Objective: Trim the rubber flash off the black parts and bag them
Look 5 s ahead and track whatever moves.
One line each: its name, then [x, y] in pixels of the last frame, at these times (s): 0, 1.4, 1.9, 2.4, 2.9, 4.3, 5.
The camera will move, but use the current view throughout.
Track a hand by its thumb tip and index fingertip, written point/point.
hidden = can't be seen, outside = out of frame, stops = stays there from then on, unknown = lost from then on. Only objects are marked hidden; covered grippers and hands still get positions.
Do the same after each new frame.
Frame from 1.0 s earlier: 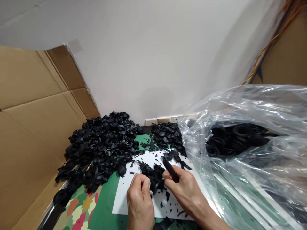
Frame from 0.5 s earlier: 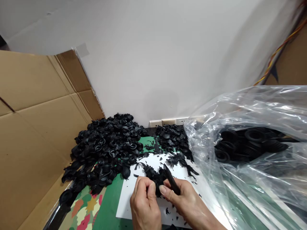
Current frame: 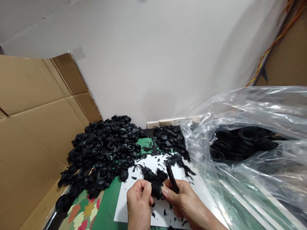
black-handled trimming tool: [172, 178] [171, 179] [240, 161] [198, 169] [168, 174] [176, 169] [189, 163]
black ribbed rubber boot: [157, 188] [155, 189] [214, 147] hidden hidden hidden hidden
black domed rubber part: hidden hidden hidden [152, 183] [149, 171] [157, 168] [150, 175]
right hand: [157, 186]/[167, 195] [157, 184]/[163, 191] [221, 153]/[213, 150] unknown

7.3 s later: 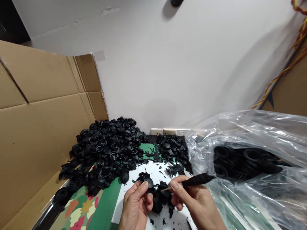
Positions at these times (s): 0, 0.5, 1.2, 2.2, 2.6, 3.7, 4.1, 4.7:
black-handled trimming tool: [191, 182] [187, 183] [174, 203] [186, 186] [185, 172] [158, 208] [166, 225] [183, 182]
black domed rubber part: [148, 185] [151, 185] [157, 190] [153, 189] [155, 209] [151, 190] [141, 167] [159, 189]
black ribbed rubber boot: [161, 195] [162, 198] hidden [163, 199] [171, 174] [178, 173] stops
left hand: [150, 182]/[144, 185] [154, 182]/[145, 179] [162, 181]/[153, 182] [150, 176]/[146, 185] [152, 184]/[148, 189] [155, 179]/[150, 182] [144, 159]/[137, 165] [164, 192]/[163, 180]
right hand: [171, 180]/[171, 189] [166, 181]/[167, 189] [165, 197]/[163, 206] [169, 182]/[166, 191] [179, 169]/[176, 177] [163, 195]/[160, 199] [156, 218]/[153, 215] [165, 184]/[169, 193]

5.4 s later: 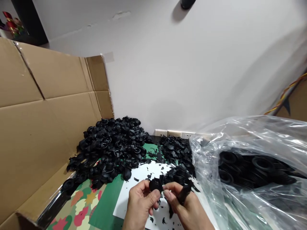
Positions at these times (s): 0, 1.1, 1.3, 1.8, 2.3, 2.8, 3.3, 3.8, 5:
black-handled trimming tool: [184, 193] [193, 175] [185, 184] [171, 219] [165, 226] [179, 183] [178, 218] [164, 225] [186, 212]
black domed rubber part: [155, 187] [151, 191] [151, 193] [154, 196] [154, 198] [153, 198] [154, 197] [156, 195] [157, 195]
left hand: [160, 186]/[157, 191] [157, 195]/[152, 203] [154, 192]/[153, 200] [153, 186]/[156, 201] [158, 192]/[154, 208] [151, 190]/[154, 201] [156, 192]/[155, 203] [163, 195]/[156, 208] [154, 187]/[159, 200]
right hand: [165, 188]/[164, 197] [177, 172]/[186, 189] [170, 182]/[169, 187] [166, 195]/[160, 201] [168, 203]/[166, 207] [175, 178]/[175, 186] [167, 195]/[163, 204] [168, 202]/[166, 210] [168, 195]/[161, 196]

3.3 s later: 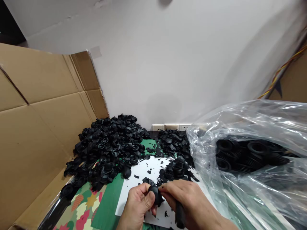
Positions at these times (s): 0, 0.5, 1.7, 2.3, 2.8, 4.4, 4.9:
black-handled trimming tool: [179, 213] [166, 222] [186, 206] [178, 206] [187, 195] hidden [229, 194]
black domed rubber part: [154, 195] [156, 193] [157, 192] [159, 195] [156, 194] [167, 135] hidden
left hand: [156, 190]/[156, 200] [163, 192]/[157, 206] [153, 185]/[159, 197] [157, 188]/[162, 202] [159, 192]/[157, 197] [170, 131]/[168, 128] [177, 174]/[178, 172]
right hand: [167, 191]/[163, 201] [169, 198]/[167, 206] [167, 191]/[161, 192] [170, 190]/[167, 194] [169, 184]/[165, 189] unknown

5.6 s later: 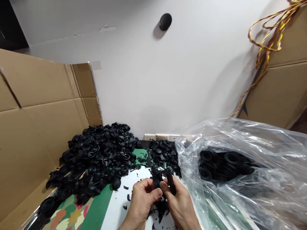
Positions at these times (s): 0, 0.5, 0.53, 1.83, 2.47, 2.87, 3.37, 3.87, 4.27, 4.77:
black-handled trimming tool: [171, 183] [158, 183] [158, 183] [171, 148] [160, 188] [162, 180] [168, 167] [177, 179] [174, 190] [168, 189]
black ribbed rubber boot: [158, 182] [147, 179] [146, 179] [142, 181] [145, 181] [147, 185] [147, 192] [151, 192] [158, 193] [153, 193]
left hand: [166, 188]/[160, 191] [156, 182]/[154, 193] [156, 182]/[154, 192] [145, 179]/[141, 192] [149, 181]/[149, 184] [150, 179]/[150, 185] [144, 183]/[145, 193] [154, 190]/[152, 198] [163, 200]/[160, 202] [160, 197]/[157, 195]
right hand: [162, 179]/[163, 188] [158, 182]/[156, 188] [157, 181]/[156, 188] [163, 150]/[162, 148] [152, 181]/[151, 181] [153, 178]/[154, 187] [159, 168]/[162, 175] [166, 180]/[164, 179] [163, 189]/[156, 187] [156, 186]/[155, 193]

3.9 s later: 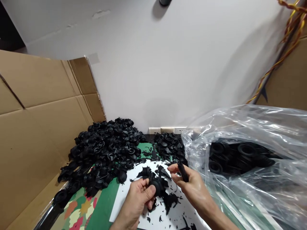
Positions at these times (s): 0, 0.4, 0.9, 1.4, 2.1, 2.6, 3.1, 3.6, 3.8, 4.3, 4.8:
black-handled trimming tool: [183, 172] [180, 184] [174, 183] [167, 188] [175, 155] [172, 188] [156, 208] [169, 190] [172, 195] [175, 200] [178, 186]
black ribbed rubber boot: [155, 186] [161, 188] [157, 188] [157, 191] [156, 214] [147, 196] [150, 197] [150, 196] [152, 194] [157, 199] [155, 207]
left hand: [159, 184]/[157, 191] [169, 195]/[165, 196] [165, 191]/[162, 189] [164, 186]/[163, 199] outside/[161, 224] [151, 201]/[149, 201] [145, 197]/[152, 205] [152, 197]/[157, 195] [155, 196]/[149, 181] [159, 204]/[160, 192] [160, 200]/[163, 203]
right hand: [171, 173]/[170, 172] [168, 183]/[161, 181] [161, 181]/[160, 187] [165, 182]/[163, 189] [172, 153]/[169, 158] [160, 184]/[164, 196] [163, 204]/[156, 205] [158, 185]/[158, 191] [157, 193]/[159, 199] [164, 191]/[157, 192] [166, 185]/[167, 192]

